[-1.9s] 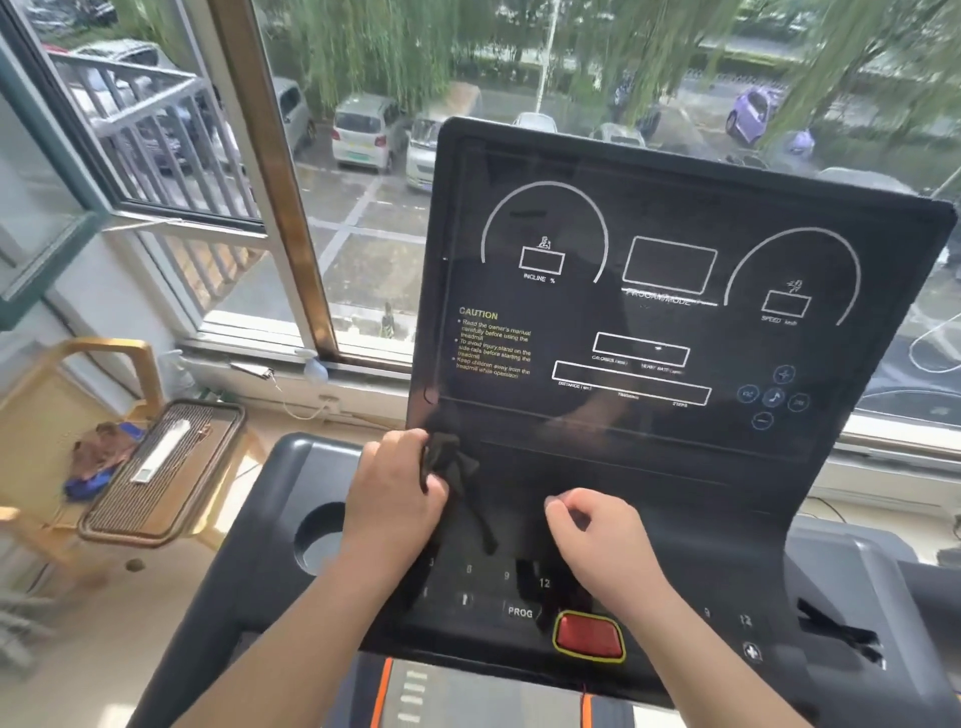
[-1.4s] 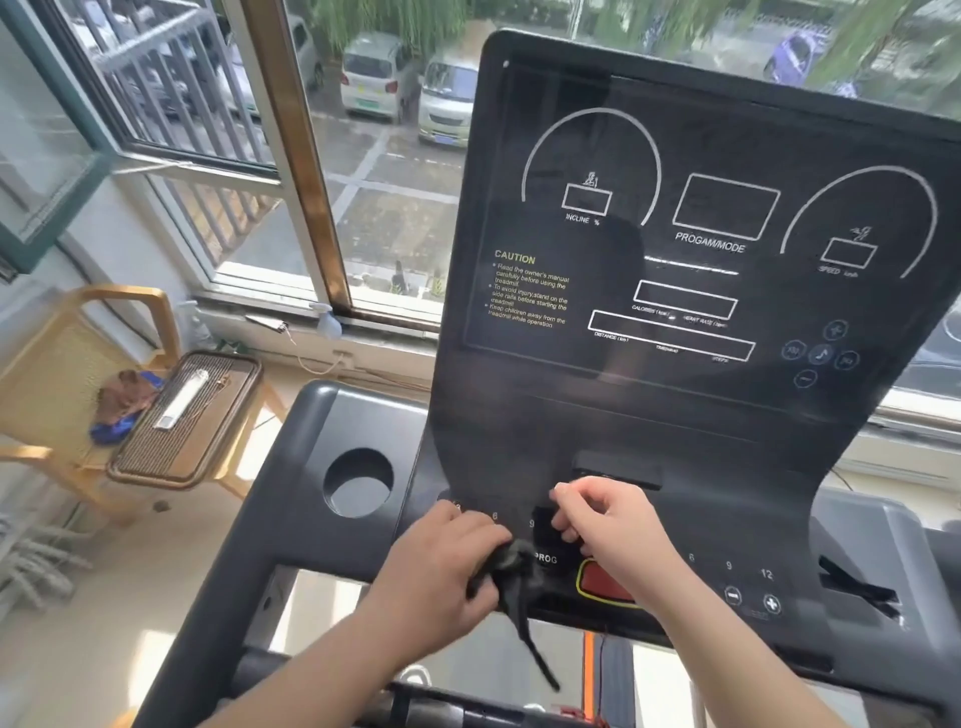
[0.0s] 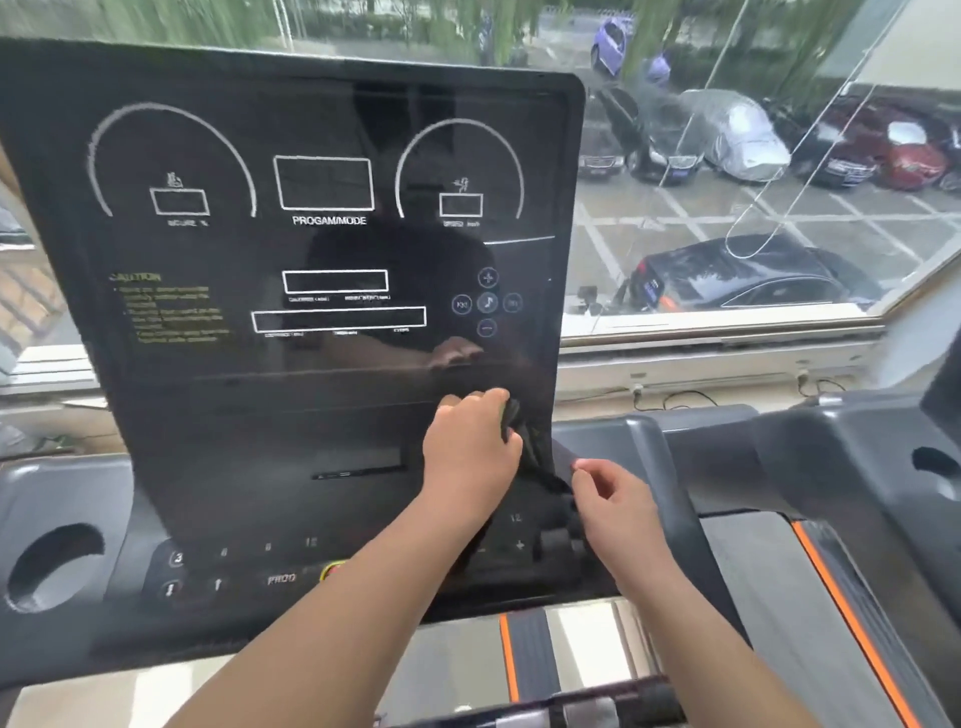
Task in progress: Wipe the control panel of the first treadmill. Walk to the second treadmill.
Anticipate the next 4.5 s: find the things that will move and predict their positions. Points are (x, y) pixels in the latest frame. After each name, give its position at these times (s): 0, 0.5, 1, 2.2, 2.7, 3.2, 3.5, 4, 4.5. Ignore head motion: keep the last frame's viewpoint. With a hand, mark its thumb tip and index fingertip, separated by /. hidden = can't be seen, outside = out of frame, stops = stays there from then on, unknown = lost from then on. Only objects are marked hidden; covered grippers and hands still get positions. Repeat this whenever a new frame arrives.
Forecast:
dark gray and yellow-green cleaning cloth: (515, 428) (588, 559) (555, 517) (238, 541) outside (507, 666) outside hidden hidden
left hand: (502, 423)/(503, 404) (577, 574)/(593, 539) (537, 517)/(548, 484) (200, 546)/(206, 512) outside/(290, 709) (529, 642)/(536, 619) outside outside unknown
right hand: (583, 469)/(567, 472) (609, 501)/(602, 513) (585, 496)/(576, 513) (414, 540)/(416, 573) (436, 659)/(414, 687) outside outside unknown

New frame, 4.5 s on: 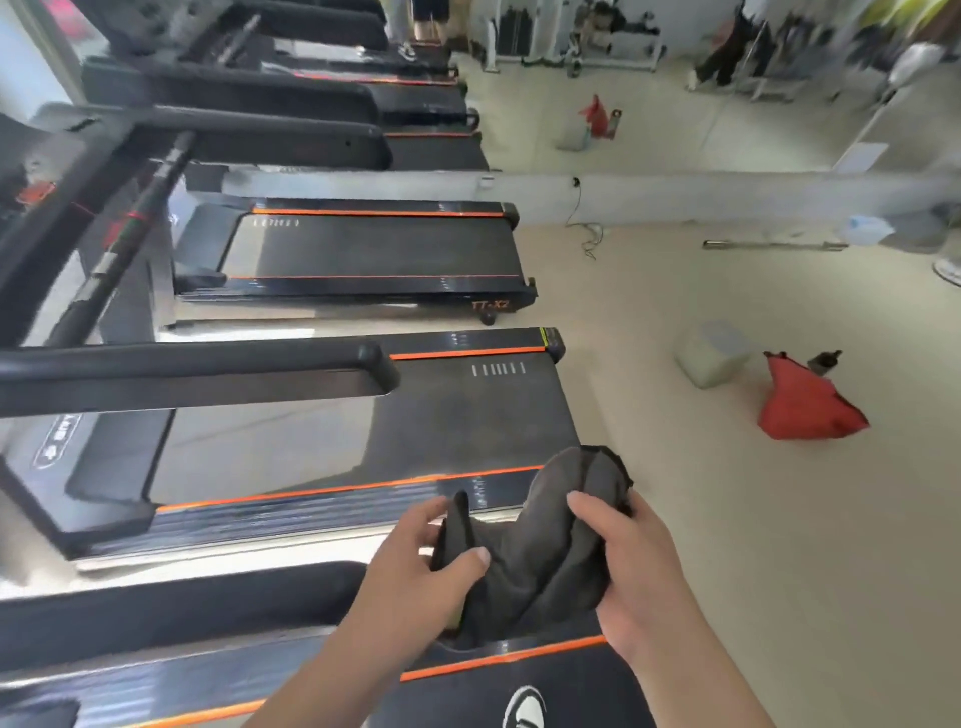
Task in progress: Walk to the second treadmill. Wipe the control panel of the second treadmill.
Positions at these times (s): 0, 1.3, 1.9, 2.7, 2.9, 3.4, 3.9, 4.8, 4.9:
dark gray and yellow-green cleaning cloth: (532, 552) (416, 197) (290, 140) outside outside outside outside outside outside
left hand: (484, 554)/(465, 500) (372, 182)/(389, 197) (264, 125)/(276, 131) outside outside outside outside outside outside
right hand: (568, 501)/(567, 483) (435, 167)/(426, 159) (275, 123)/(259, 125) outside outside outside outside outside outside

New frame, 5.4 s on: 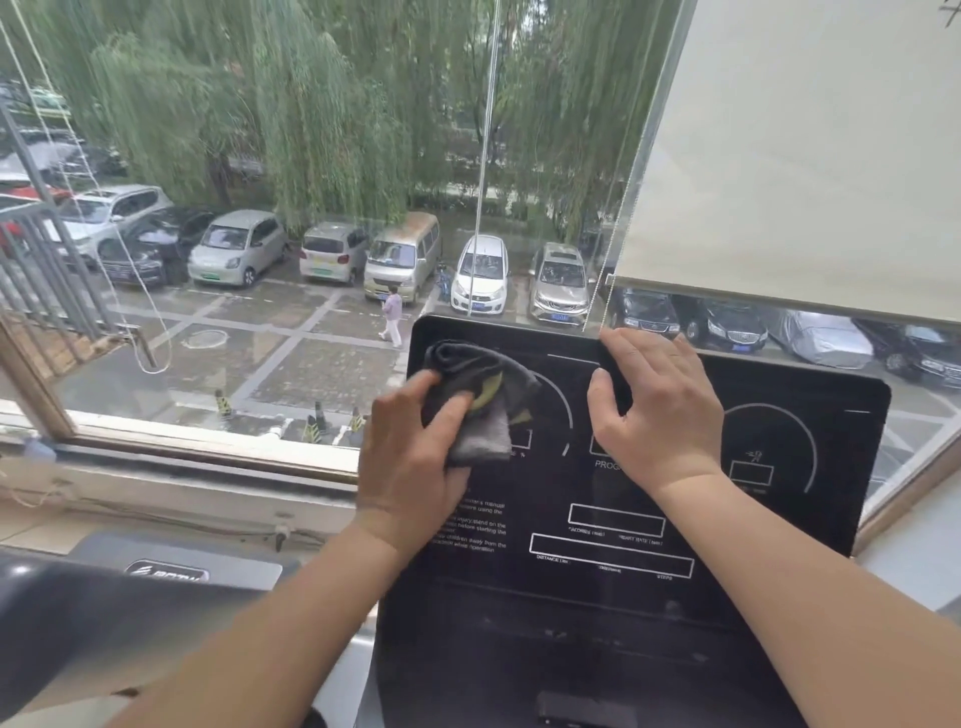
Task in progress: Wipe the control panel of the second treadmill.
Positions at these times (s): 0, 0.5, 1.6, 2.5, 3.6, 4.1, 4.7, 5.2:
dark gray and yellow-green cleaning cloth: (480, 398) (559, 445) (598, 364) (656, 404) (825, 541) (857, 621) (785, 547) (792, 603)
left hand: (462, 443)/(460, 395) (526, 505)/(546, 445) (574, 424)/(576, 362) (643, 467)/(639, 403) (779, 553)/(808, 532) (800, 610)/(830, 602) (719, 554)/(761, 538) (727, 606)/(765, 591)
right hand: (604, 371)/(606, 334) (644, 366)/(631, 320) (727, 403)/(728, 351) (844, 412)/(810, 369) (893, 406)/(871, 372) (914, 399)/(876, 370) (852, 542)/(793, 550) (831, 564)/(785, 566)

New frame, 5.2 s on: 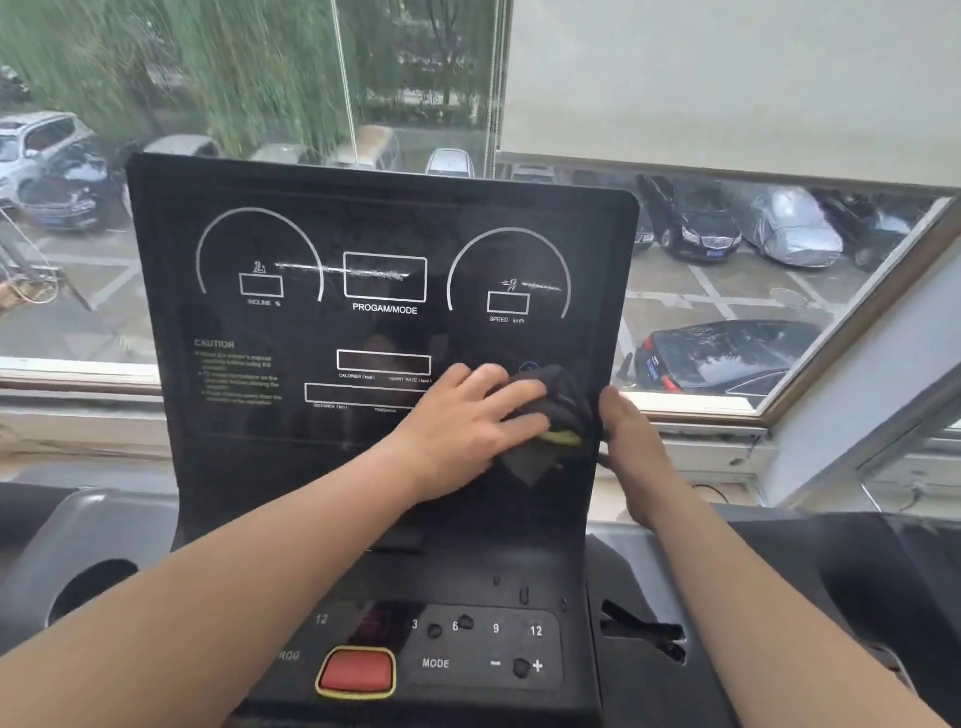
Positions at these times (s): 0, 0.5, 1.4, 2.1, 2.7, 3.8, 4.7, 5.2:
dark gray and yellow-green cleaning cloth: (548, 422) (553, 450) (427, 499) (353, 494) (351, 483) (283, 464) (236, 414) (186, 296)
left hand: (486, 429)/(530, 415) (517, 497)/(540, 473) (394, 515)/(415, 501) (317, 513)/(331, 498) (326, 479)/(333, 471) (273, 481)/(264, 473) (214, 464)/(218, 433) (172, 349)/(179, 313)
right hand: (603, 389)/(571, 399) (610, 392)/(576, 401) (588, 458)/(588, 447) (531, 473)/(555, 461) (445, 497)/(438, 495) (412, 464)/(398, 470) (330, 469)/(313, 471) (258, 413)/(245, 409)

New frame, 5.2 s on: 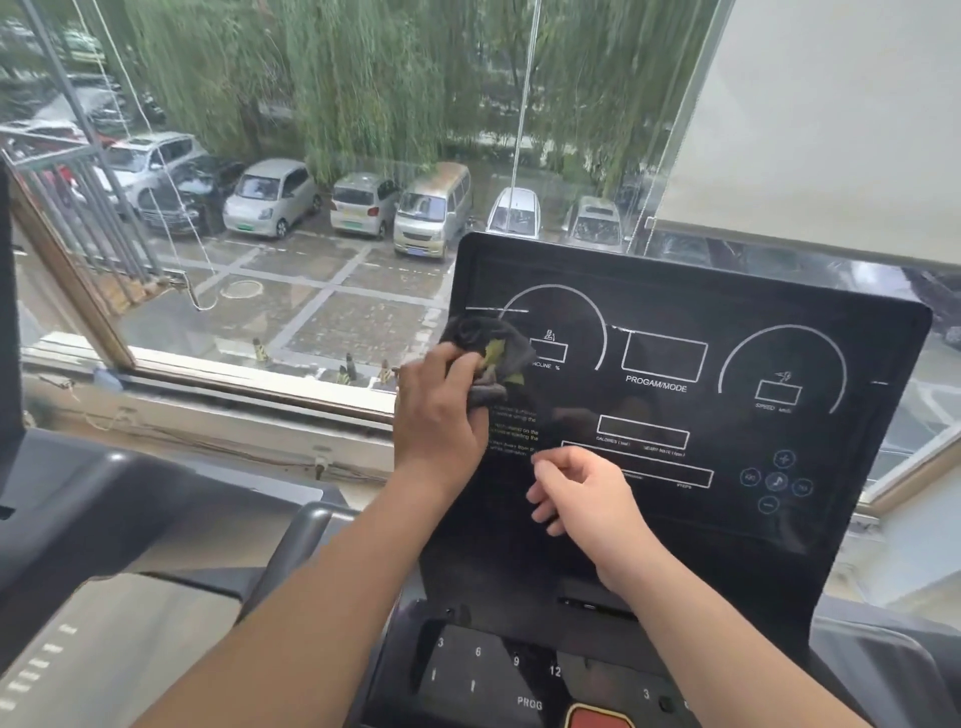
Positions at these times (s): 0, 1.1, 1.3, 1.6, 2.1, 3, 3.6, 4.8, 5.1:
dark gray and yellow-green cleaning cloth: (486, 354) (635, 418) (563, 494) (473, 503) (468, 579) (481, 570) (479, 573) (439, 679) (530, 676)
left hand: (472, 400)/(474, 368) (594, 428)/(621, 414) (525, 498)/(550, 489) (433, 520)/(455, 498) (439, 624)/(451, 583) (387, 613)/(394, 610) (379, 616)/(392, 611) (385, 606)/(392, 605) (451, 579)/(456, 571)
right hand: (544, 468)/(531, 463) (683, 553)/(661, 541) (644, 571)/(623, 562) (599, 579)/(577, 571) (523, 630)/(509, 629) (461, 630)/(481, 563) (450, 620)/(481, 571) (426, 725)/(448, 667) (521, 710)/(541, 661)

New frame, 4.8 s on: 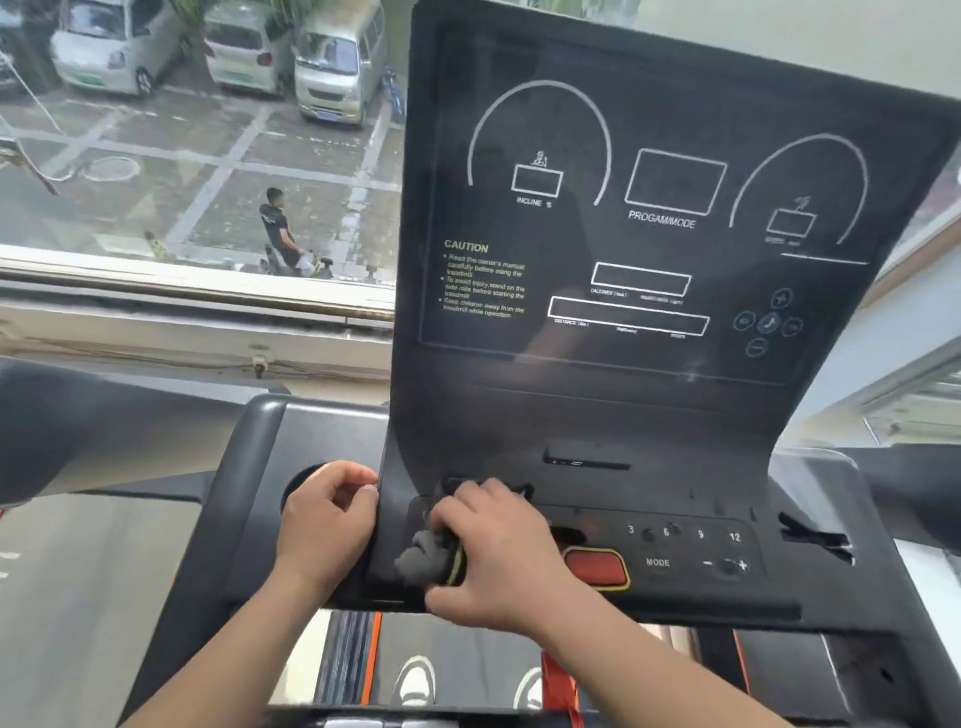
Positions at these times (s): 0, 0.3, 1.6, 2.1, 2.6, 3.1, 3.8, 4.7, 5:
dark gray and yellow-green cleaning cloth: (440, 548) (530, 531) (724, 510) (743, 536) (750, 525) (748, 576) (564, 439) (721, 469) (666, 431)
left hand: (368, 489)/(377, 487) (439, 454)/(443, 445) (637, 509)/(652, 505) (673, 524)/(687, 521) (661, 548)/(667, 542) (785, 636)/(755, 511) (558, 414)/(494, 408) (706, 455)/(667, 446) (663, 415)/(609, 421)
right hand: (433, 589)/(447, 535) (525, 562)/(539, 517) (710, 521)/(730, 501) (727, 551)/(760, 538) (738, 534)/(769, 520) (728, 512)/(729, 522) (703, 457)/(688, 465) (808, 449)/(802, 433) (797, 456)/(784, 434)

